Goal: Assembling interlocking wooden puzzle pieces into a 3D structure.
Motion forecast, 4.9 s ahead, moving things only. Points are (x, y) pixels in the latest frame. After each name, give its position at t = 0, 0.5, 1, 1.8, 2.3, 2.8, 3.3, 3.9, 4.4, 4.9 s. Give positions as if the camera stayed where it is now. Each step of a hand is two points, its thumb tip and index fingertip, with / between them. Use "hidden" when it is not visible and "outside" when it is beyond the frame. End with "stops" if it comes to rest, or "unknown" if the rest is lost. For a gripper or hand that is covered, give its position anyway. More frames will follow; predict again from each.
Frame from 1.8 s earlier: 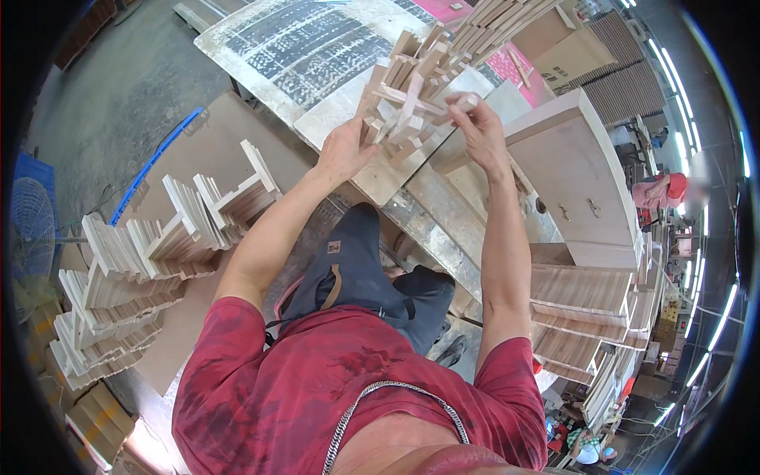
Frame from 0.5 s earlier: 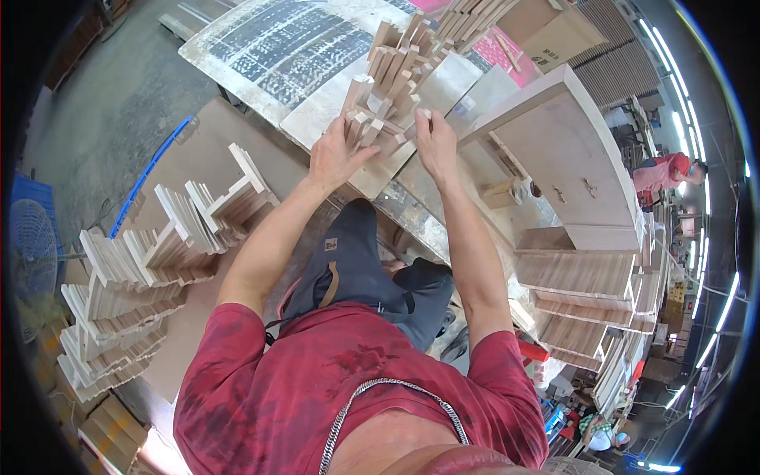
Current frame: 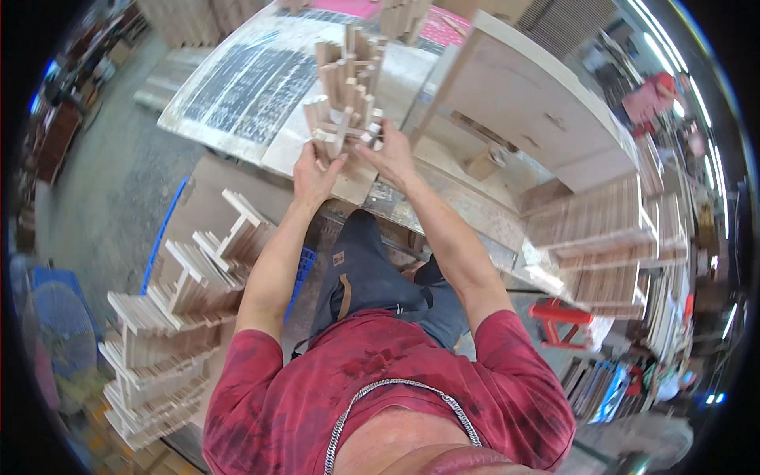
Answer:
H-shaped wooden piece: hidden hidden hidden (168, 233) (442, 281) (446, 269) (467, 272) (451, 262) (427, 228) (335, 98)
H-shaped wooden piece: hidden hidden hidden (536, 257) (434, 261) (439, 263) (456, 263) (440, 257) (401, 224) (332, 94)
left hand: (344, 158)/(322, 147) (335, 162)/(315, 142) (217, 230)/(205, 215) (189, 241)/(193, 235) (426, 288)/(420, 274) (433, 278)/(425, 275) (450, 281)/(450, 257) (437, 272)/(437, 250) (386, 242)/(388, 214) (344, 157)/(316, 139)
right hand: (353, 150)/(374, 125) (465, 263)/(468, 247) (656, 239)/(656, 232) (519, 297)/(531, 280) (435, 291)/(435, 278) (439, 287)/(436, 276) (456, 279)/(459, 267) (444, 265)/(441, 262) (443, 200)/(435, 186) (378, 85)/(377, 72)

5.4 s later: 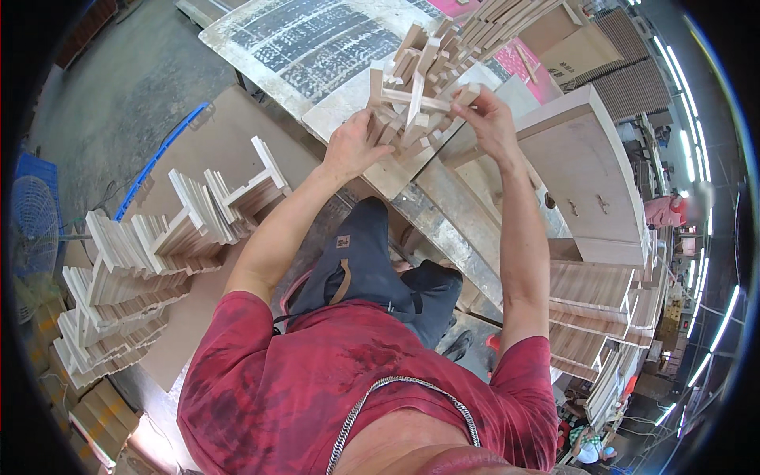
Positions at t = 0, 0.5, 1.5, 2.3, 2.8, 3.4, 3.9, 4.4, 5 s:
H-shaped wooden piece: (418, 101) (413, 112) stops
H-shaped wooden piece: (417, 96) (409, 108) stops
H-shaped wooden piece: hidden hidden hidden hidden (203, 210) (203, 135) (455, 260) (494, 326) (490, 305)
H-shaped wooden piece: hidden hidden hidden (626, 306) (628, 302) (629, 367) (554, 355) (492, 306) (488, 294)
left hand: (389, 149)/(371, 116) (390, 159)/(372, 116) (399, 148)/(370, 110) (329, 141)/(307, 108) (249, 195)/(235, 172) (210, 147)/(207, 148) (436, 284)/(449, 273) (478, 327)/(480, 315) (479, 302)/(475, 297)
right hand: (456, 106)/(456, 93) (443, 110)/(442, 105) (439, 100)/(449, 116) (617, 318)/(629, 304) (627, 310)/(634, 299) (608, 371)/(615, 372) (543, 369)/(543, 368) (482, 334)/(486, 324) (480, 314)/(481, 305)

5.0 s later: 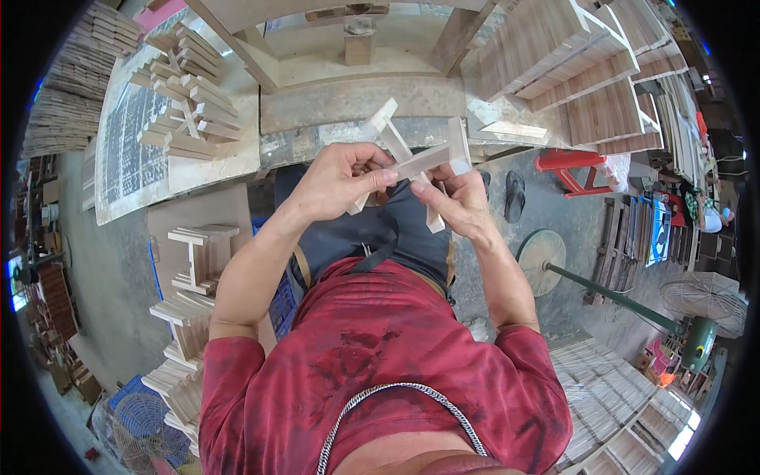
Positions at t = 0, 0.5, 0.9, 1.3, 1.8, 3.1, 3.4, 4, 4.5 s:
H-shaped wooden piece: (416, 166) (416, 170) (405, 167) (425, 178) (382, 166) (351, 181) (314, 164) (157, 97) (196, 96)
H-shaped wooden piece: (405, 156) (399, 161) (387, 164) (404, 177) (361, 164) (320, 170) (293, 168) (151, 95) (191, 95)
left hand: (392, 176)/(392, 173) (396, 180)/(396, 175) (383, 188)/(386, 176) (399, 203)/(395, 167) (364, 190)/(360, 148) (326, 208)/(318, 180) (277, 221)/(244, 198) (223, 143)/(189, 141) (223, 144)/(189, 142)
right hand: (415, 185)/(413, 172) (415, 196)/(406, 168) (400, 185)/(397, 170) (413, 194)/(407, 178) (375, 189)/(376, 188) (388, 145)/(374, 142) (335, 141)/(327, 130) (170, 64)/(169, 59) (214, 70)/(217, 65)

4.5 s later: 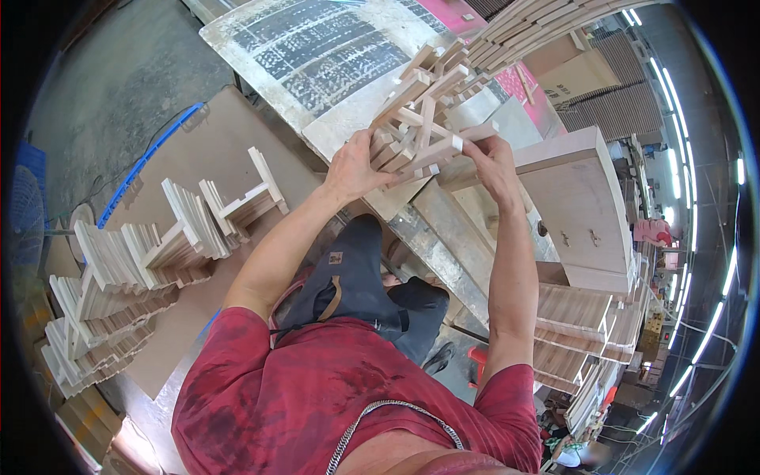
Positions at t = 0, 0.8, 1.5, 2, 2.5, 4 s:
nested stack of wooden crosses: (406, 142) (406, 142) (406, 142) (409, 138) (360, 98) (467, 45)
nested stack of wooden crosses: (437, 74) (437, 74) (437, 74) (437, 74) (437, 74) (433, 96)
H-shaped wooden piece: (427, 126) (418, 137) (414, 142) (410, 134) (353, 98) (452, 36)
H-shaped wooden piece: (426, 120) (417, 133) (413, 137) (414, 129) (357, 93) (454, 31)
left hand: (394, 174)/(374, 132) (396, 187)/(369, 136) (403, 184)/(371, 139) (396, 174)/(373, 131) (344, 150)/(320, 113) (402, 27)/(421, 16)
right hand: (464, 143)/(462, 136) (458, 136)/(460, 146) (460, 130)/(460, 154) (443, 137)/(456, 142) (432, 128)/(458, 119) (420, 119)/(452, 107)

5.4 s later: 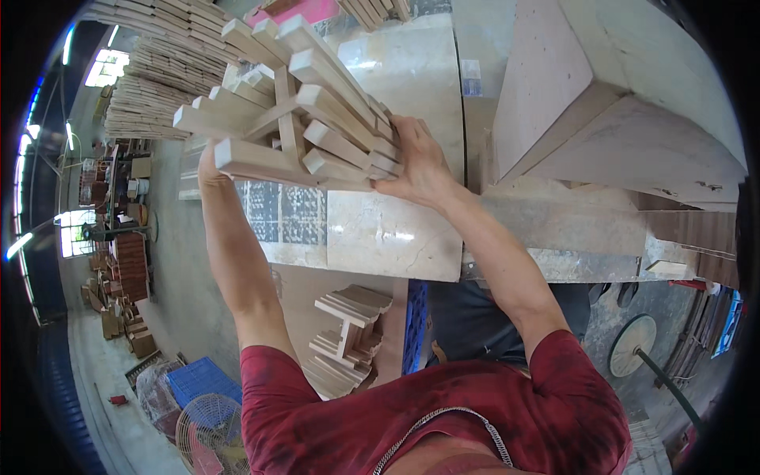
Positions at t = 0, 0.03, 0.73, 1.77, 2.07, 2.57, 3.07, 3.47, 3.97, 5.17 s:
nested stack of wooden crosses: (289, 113) (287, 113) (268, 115) (267, 117) (292, 151) stops
nested stack of wooden crosses: (366, 148) (367, 149) (354, 153) (323, 132) (376, 187) stops
H-shaped wooden piece: (280, 113) (277, 112) (308, 78) hidden hidden hidden hidden hidden hidden hidden
H-shaped wooden piece: (287, 109) (284, 108) (301, 79) hidden hidden hidden hidden hidden hidden hidden
H-shaped wooden piece: hidden hidden hidden hidden hidden hidden (310, 325) (308, 314) (418, 323) (583, 299)
H-shaped wooden piece: hidden hidden hidden hidden hidden hidden hidden hidden (615, 314) (573, 293)
left hand: (249, 133)/(264, 120) (248, 134)/(265, 121) (259, 132)/(271, 91) (244, 150)/(262, 115) (236, 171)/(265, 137) (312, 337)/(283, 328) (341, 319)/(325, 314) (325, 316)/(313, 314) (473, 397)/(478, 378) (584, 334)/(576, 321)
right hand: (377, 178)/(390, 120) (379, 179)/(391, 121) (376, 184)/(386, 119) (314, 156)/(359, 74) (418, 304)/(428, 252) unknown

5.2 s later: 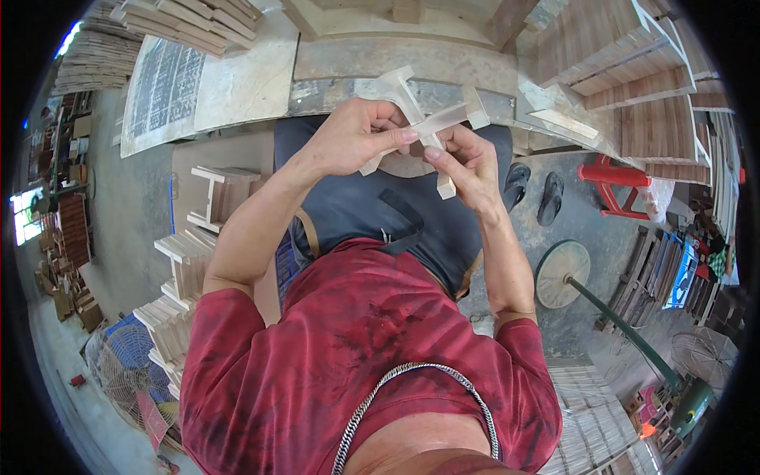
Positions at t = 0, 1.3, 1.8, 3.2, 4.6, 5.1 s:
nested stack of wooden crosses: (166, 14) hidden hidden outside hidden outside
nested stack of wooden crosses: (220, 26) (220, 26) (220, 26) (234, 11) stops
H-shaped wooden piece: (430, 126) (277, 109) (247, 81) (241, 88) stops
H-shaped wooden piece: (417, 121) (261, 117) (242, 78) (243, 86) stops
H-shaped wooden piece: hidden hidden hidden hidden (196, 233) (115, 229)
left hand: (414, 138)/(410, 134) (261, 130)/(259, 109) (212, 133)/(205, 120) (219, 34)/(214, 17) (213, 204)/(212, 205) (159, 240)/(156, 229)
right hand: (428, 155)/(424, 138) (295, 112)/(302, 103) (271, 78)/(275, 72) (239, 5)/(257, 5) unknown

